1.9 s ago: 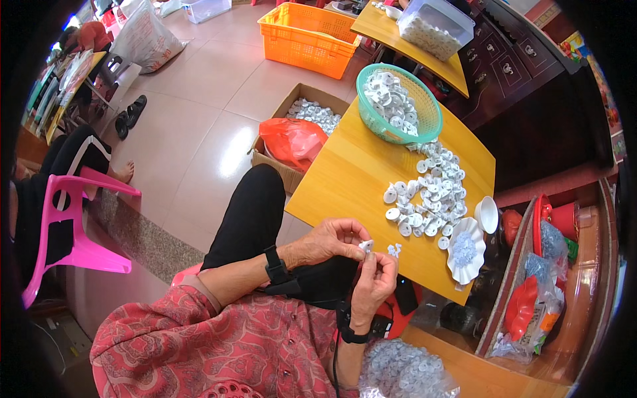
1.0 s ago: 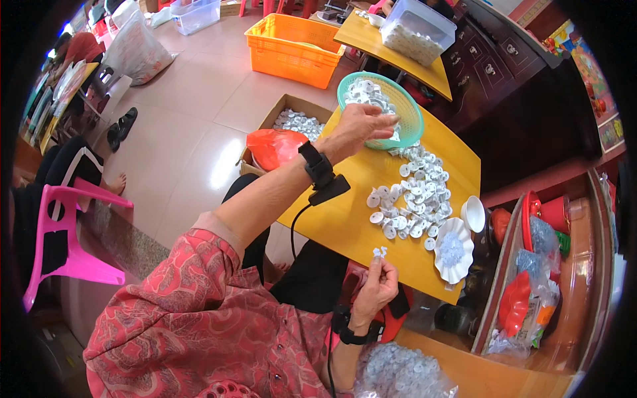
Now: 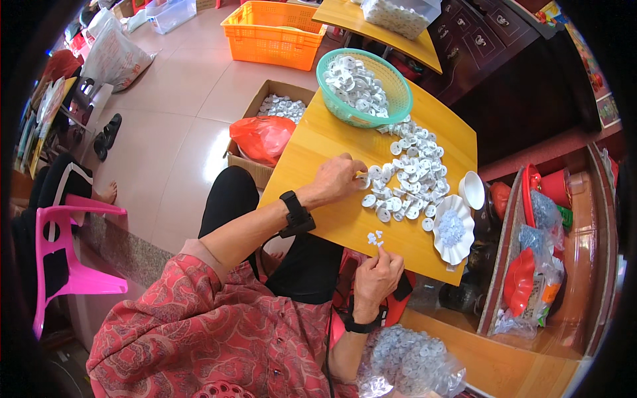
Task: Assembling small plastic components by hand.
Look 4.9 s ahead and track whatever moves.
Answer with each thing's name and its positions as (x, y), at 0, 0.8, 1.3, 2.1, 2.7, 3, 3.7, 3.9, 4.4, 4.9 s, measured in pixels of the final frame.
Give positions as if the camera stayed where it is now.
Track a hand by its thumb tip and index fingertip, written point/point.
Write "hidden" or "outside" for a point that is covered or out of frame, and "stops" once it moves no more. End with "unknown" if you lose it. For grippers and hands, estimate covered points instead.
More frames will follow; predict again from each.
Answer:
white plastic disc: (363, 183) (357, 186) (343, 205) (352, 247) (351, 249) (353, 244) (352, 244) (352, 244) (349, 244) (347, 243)
small plastic pin: (379, 245) (373, 250) (373, 251) (364, 245) (360, 247) (361, 245) hidden hidden hidden hidden
left hand: (360, 181)/(358, 173) (358, 189)/(356, 182) (344, 205)/(338, 198) (350, 249)/(361, 240) (347, 252)/(360, 240) (346, 250)/(360, 234) (346, 248)/(356, 236) (346, 251)/(354, 238) stops
right hand: (378, 257)/(382, 248) (377, 256)/(382, 256) (372, 257)/(377, 254) (363, 249)/(363, 251) (361, 248)/(363, 249) (365, 249)/(363, 248) (360, 250)/(364, 251) (359, 249)/(363, 253) (355, 249)/(359, 252) (354, 248)/(357, 249)

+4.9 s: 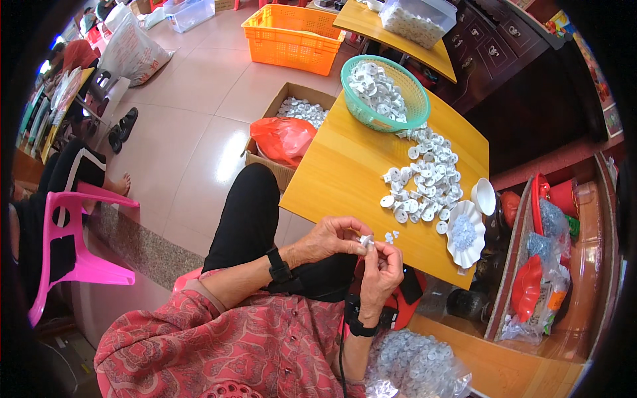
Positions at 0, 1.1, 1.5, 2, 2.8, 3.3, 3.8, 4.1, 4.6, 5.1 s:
white plastic disc: (366, 241) (371, 225) hidden hidden hidden hidden hidden hidden hidden hidden
white plastic disc: (387, 201) (387, 201) (387, 201) (387, 201) (377, 217) (379, 235) (383, 241) (382, 239) (376, 236) (380, 245)
left hand: (363, 248)/(369, 235) (372, 228)/(376, 221) (410, 115)/(398, 107) (382, 208)/(385, 195) (378, 216)/(375, 214) (373, 228)/(374, 229) (375, 239)/(375, 238) (372, 236)/(375, 233) (371, 242)/(378, 230) (373, 251)/(383, 236)
right hand: (372, 247)/(375, 248) (376, 245)/(375, 249) (399, 251)/(398, 254) (385, 256)/(393, 250) (393, 250)/(388, 251) (384, 249)/(383, 245) (389, 248)/(387, 245) (383, 248)/(383, 247) (385, 251)/(384, 250) (388, 250)/(388, 249)

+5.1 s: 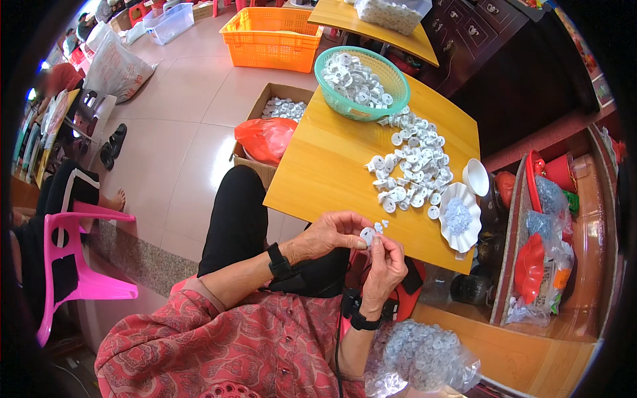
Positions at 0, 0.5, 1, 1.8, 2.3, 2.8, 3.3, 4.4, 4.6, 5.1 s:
white plastic disc: (367, 236) (366, 231) (365, 231) (363, 229) (365, 231) (365, 231) (364, 212) hidden hidden hidden
left hand: (362, 243)/(371, 227) (359, 238)/(369, 222) (359, 240)/(369, 224) (359, 236)/(367, 222) (360, 237)/(369, 225) (361, 238)/(370, 224) (365, 218)/(371, 210) (374, 193)/(370, 187) (368, 197)/(364, 190) (362, 233)/(371, 228)

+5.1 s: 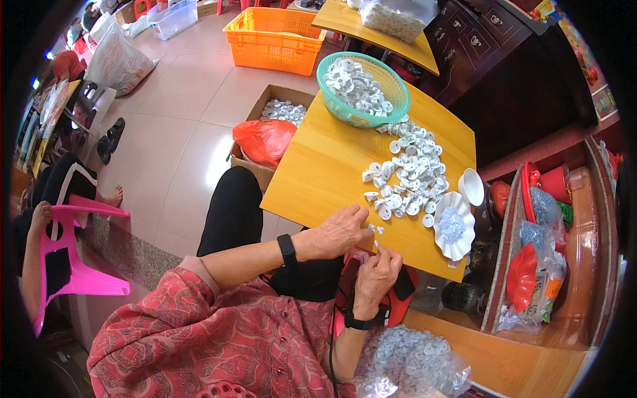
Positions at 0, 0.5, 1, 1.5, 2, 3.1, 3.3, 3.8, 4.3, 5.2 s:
white plastic disc: hidden (380, 195) (357, 205) (359, 228) (360, 238) (360, 240) (359, 241) (359, 241) (356, 238) hidden
left hand: (357, 239)/(367, 234) (366, 202)/(377, 190) (358, 208)/(358, 199) (354, 225)/(364, 218) (349, 229)/(362, 230) (351, 242)/(362, 232) (352, 246)/(363, 235) (351, 242)/(361, 234) (349, 241)/(361, 233) (376, 172)/(375, 171)
right hand: (378, 257)/(382, 245) (374, 255)/(379, 248) (377, 251)/(381, 250) (368, 246)/(372, 242) (367, 248)/(377, 243) (364, 246)/(374, 241) (364, 245)/(374, 240) (368, 246)/(376, 241) (369, 240)/(374, 241) (378, 253)/(381, 251)

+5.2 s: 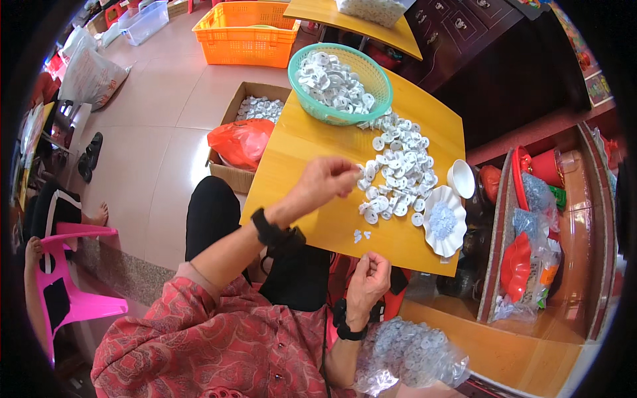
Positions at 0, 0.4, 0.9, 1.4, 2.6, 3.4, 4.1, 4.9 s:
white plastic disc: (364, 208) (364, 208) (364, 208) (365, 211) (367, 235) (350, 241) (344, 244) (365, 122)
small plastic pin: (367, 235) (368, 238) (373, 245) (367, 255) (374, 251) (354, 249) hidden hidden
left hand: (359, 177)/(358, 175) (349, 242)/(361, 232) (347, 242)/(361, 232) (356, 217)/(362, 206) (358, 228)/(362, 227) (340, 240)/(349, 232) (337, 240)/(345, 235) (359, 113)/(364, 118)
right hand: (367, 258)/(370, 256) (367, 255)/(370, 240) (374, 260)/(378, 246) (368, 264)/(372, 257) (378, 256)/(389, 249) (353, 252)/(366, 244) (353, 254)/(364, 244) (361, 259)/(369, 256)

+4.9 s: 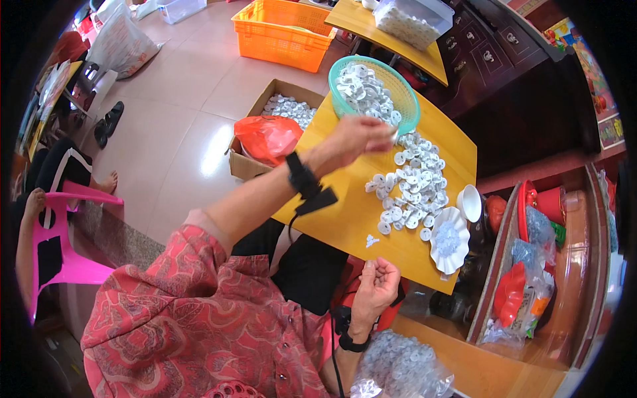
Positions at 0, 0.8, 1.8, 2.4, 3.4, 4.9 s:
white plastic disc: (384, 228) (384, 228) (378, 232) (368, 247) (369, 253) (380, 182)
small plastic pin: hidden (379, 246) (380, 265) (380, 261) (371, 262) hidden
left hand: (390, 126)/(393, 131) (360, 247)/(366, 242) (379, 237)/(376, 230) (366, 246)/(379, 241) (362, 251)/(376, 245) (380, 170)/(380, 178)
right hand: (371, 262)/(378, 261) (380, 262)/(384, 246) (378, 266)/(382, 267) (383, 263)/(383, 261) (372, 264)/(377, 265) (368, 260)/(370, 261)

